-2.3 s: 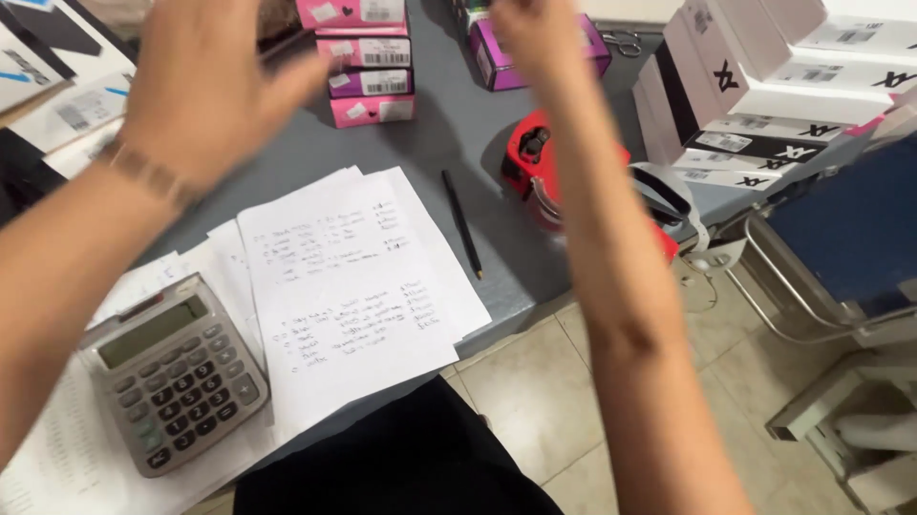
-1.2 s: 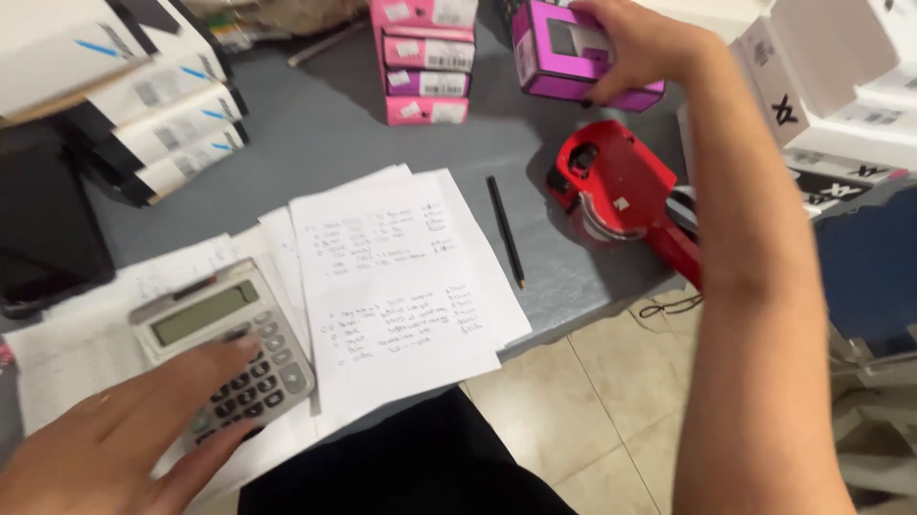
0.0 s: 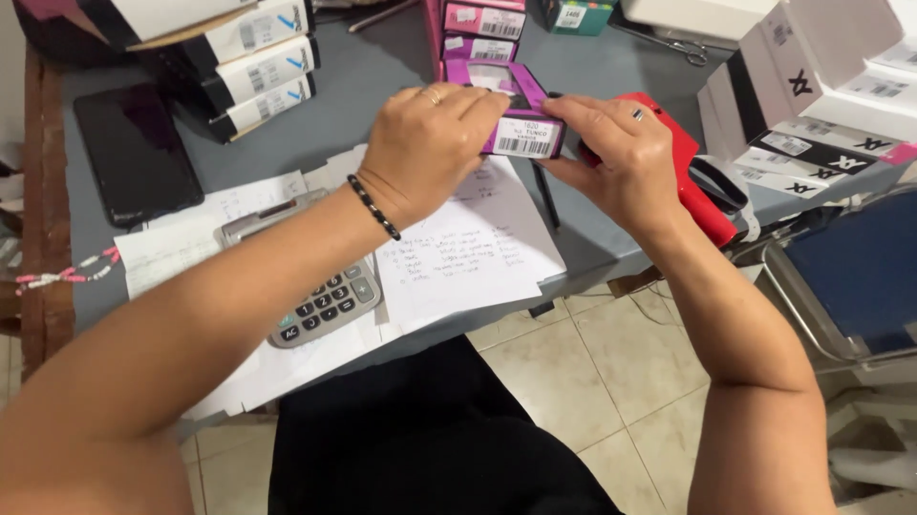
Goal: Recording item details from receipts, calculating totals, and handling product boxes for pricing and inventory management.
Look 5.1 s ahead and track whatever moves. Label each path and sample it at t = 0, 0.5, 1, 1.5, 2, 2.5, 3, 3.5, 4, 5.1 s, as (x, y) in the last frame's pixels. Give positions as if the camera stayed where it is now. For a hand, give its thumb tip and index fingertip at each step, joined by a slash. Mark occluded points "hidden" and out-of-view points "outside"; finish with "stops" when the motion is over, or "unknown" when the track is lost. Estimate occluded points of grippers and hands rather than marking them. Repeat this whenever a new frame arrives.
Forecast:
purple product box with window: (502, 112) (464, 60) (361, 61) (397, 114) (364, 110) (407, 75) (412, 74) (405, 76) (433, 99) (437, 109)
left hand: (481, 139)/(500, 101) (437, 138)/(456, 116) (324, 136)/(307, 51) (359, 138)/(337, 68) (376, 147)/(363, 115) (384, 79)/(406, 62) (355, 82)/(384, 66) (373, 100)/(375, 62) (439, 159)/(437, 152) (459, 164)/(430, 45)
right hand: (534, 153)/(551, 108) (515, 158)/(504, 157) (490, 125)/(601, 5) (465, 153)/(487, 86) (549, 190)/(540, 177) (554, 198)/(545, 185) (553, 196)/(544, 186) (554, 196)/(543, 187) (491, 196)/(509, 167) (498, 102)/(490, 70)

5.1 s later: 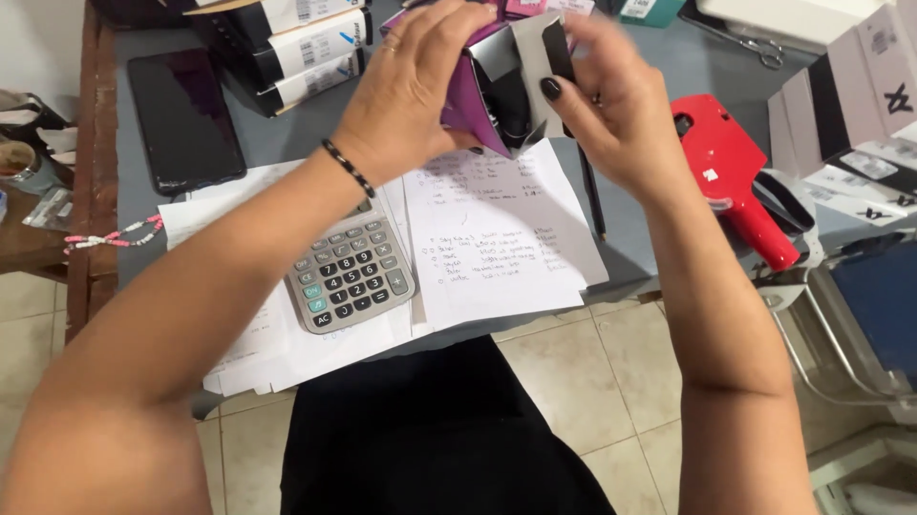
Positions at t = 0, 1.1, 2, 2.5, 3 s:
purple product box with window: (484, 83) (466, 164) stops
black Belen underwear: (507, 106) (743, 115) (364, 211) (377, 247) (382, 188)
left hand: (501, 145)/(487, 11) (475, 153)/(514, 118) unknown
right hand: (555, 80)/(551, 44) (766, 50)/(758, 48) (515, 283)/(504, 286) (654, 179)/(635, 154) (654, 129)/(655, 120)

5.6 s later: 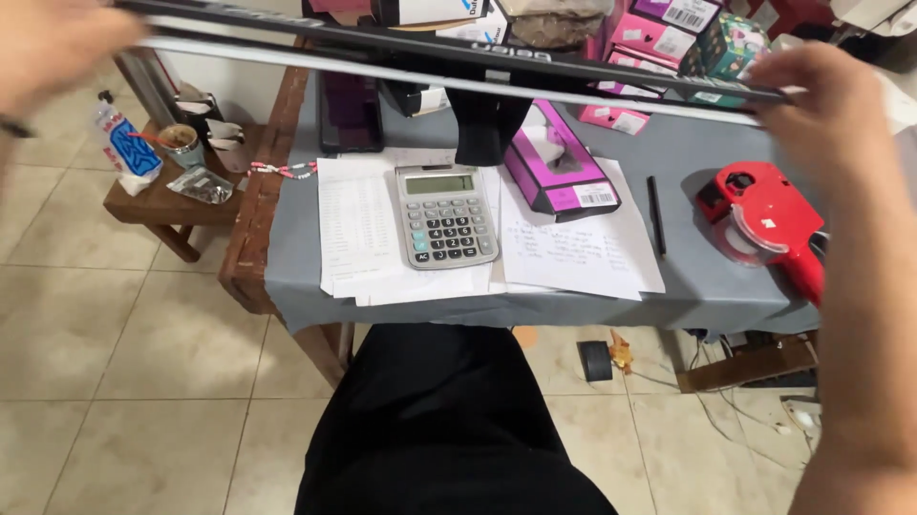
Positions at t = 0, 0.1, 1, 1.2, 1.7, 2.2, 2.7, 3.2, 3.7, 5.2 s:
purple product box with window: (556, 160) (556, 160) (556, 160) (556, 160) (556, 160) (556, 160) (556, 160) (556, 160) (595, 98) (545, 139)
black Belen underwear: (490, 93) (478, 99) (480, 89) (487, 161) (459, 204) (464, 216) (478, 213) (630, 242) (749, 204) (902, 283)
left hand: (137, 39)/(135, 62) (209, 29)/(213, 64) (176, 17)/(157, 78) (209, 66)/(207, 55) (397, 130)/(403, 137) (453, 178)/(452, 156) (463, 180)/(467, 171) (574, 217)/(562, 183) (565, 116)/(575, 121) outside/(879, 192)
right hand: (765, 113)/(754, 75) (716, 81)/(700, 52) (825, 24)/(828, 8) (772, 71)/(773, 72) (520, 154)/(523, 134) (471, 299)/(460, 255) (487, 244)/(487, 234) (667, 245)/(661, 239) (770, 212)/(805, 189) outside

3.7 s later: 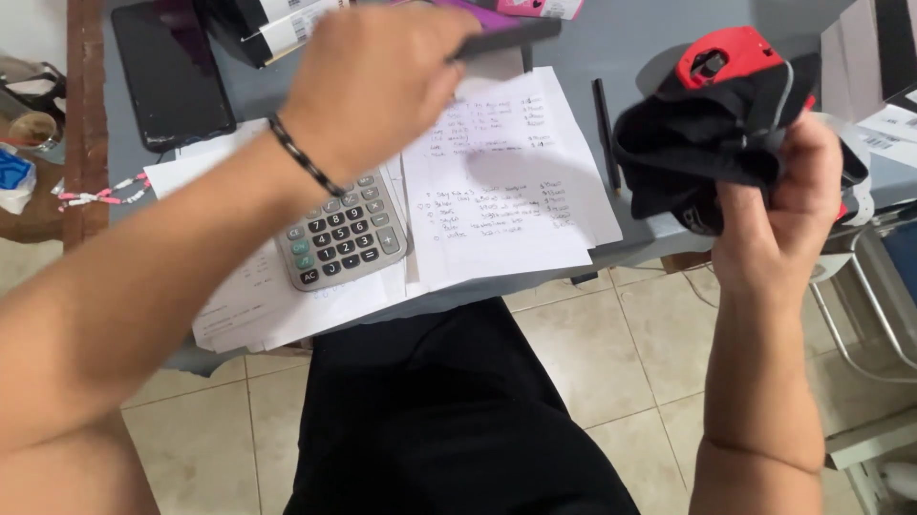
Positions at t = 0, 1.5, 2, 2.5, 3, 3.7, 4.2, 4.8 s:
purple product box with window: (480, 26) (442, 81) (442, 81) (442, 81) (442, 81) (442, 81) (452, 18) outside
black Belen underwear: (702, 143) (898, 267) outside outside (869, 66) (594, 108) (659, 125) outside
left hand: (445, 62)/(463, 64) outside/(875, 154) (892, 370)/(807, 355) outside (910, 172)/(916, 90) (585, 121)/(553, 77) (473, 48)/outside outside
right hand: (728, 152)/(772, 114) outside outside outside outside/(845, 70) (628, 130)/(614, 107) (697, 140)/(669, 89) outside

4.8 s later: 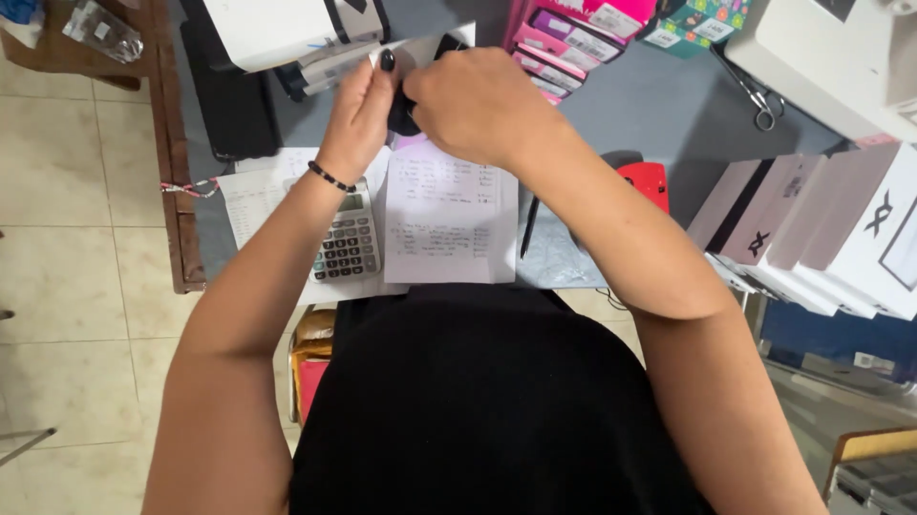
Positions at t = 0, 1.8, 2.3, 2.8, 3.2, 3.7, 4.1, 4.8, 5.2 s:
purple product box with window: (418, 79) (441, 71) (437, 124) (434, 165) (432, 192) hidden hidden hidden hidden
black pencil: (530, 223) (530, 223) (530, 223) (531, 228) (555, 299) (483, 290) (462, 281) stops
left hand: (388, 65)/(393, 90) (424, 96)/(429, 55) unknown
right hand: (422, 105)/(445, 113) (461, 82)/(468, 46) (541, 174)/(543, 179) (537, 236)/(552, 237) (551, 276)/(548, 278) (468, 301)/(475, 265) (426, 279)/(427, 275) stops

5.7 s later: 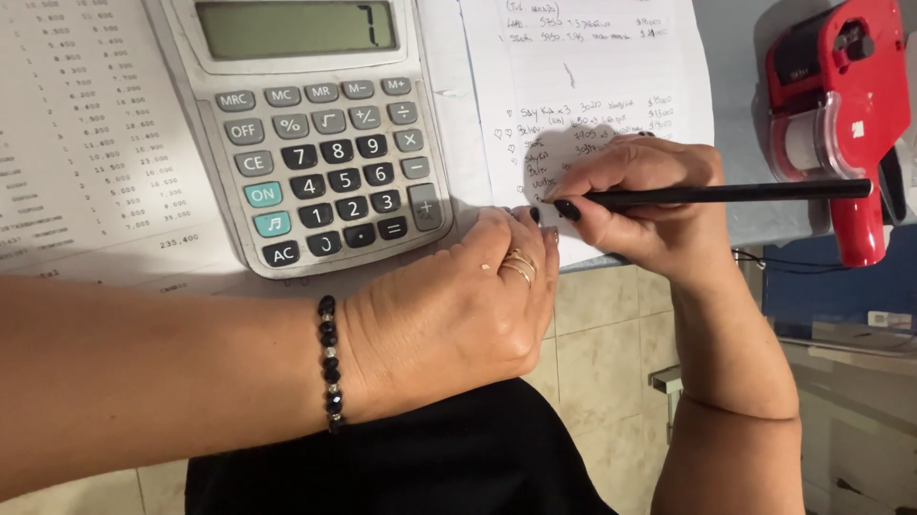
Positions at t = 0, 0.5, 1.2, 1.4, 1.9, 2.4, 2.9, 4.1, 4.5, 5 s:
black pencil: (708, 195) (713, 195) (720, 194) (728, 187) (725, 188) (710, 191) (716, 188) hidden outside (726, 47)
left hand: (526, 265)/(534, 223) (530, 269)/(531, 222) (530, 271)/(539, 224) (529, 268)/(537, 220) (517, 289)/(548, 245) (528, 291)/(572, 253) (522, 282)/(571, 249) outside outside outside
right hand: (559, 206)/(563, 194) (563, 204)/(568, 194) (567, 196)/(577, 193) (569, 191)/(577, 187) (589, 194)/(587, 187) (578, 196)/(578, 188) (580, 192)/(585, 190) outside outside outside

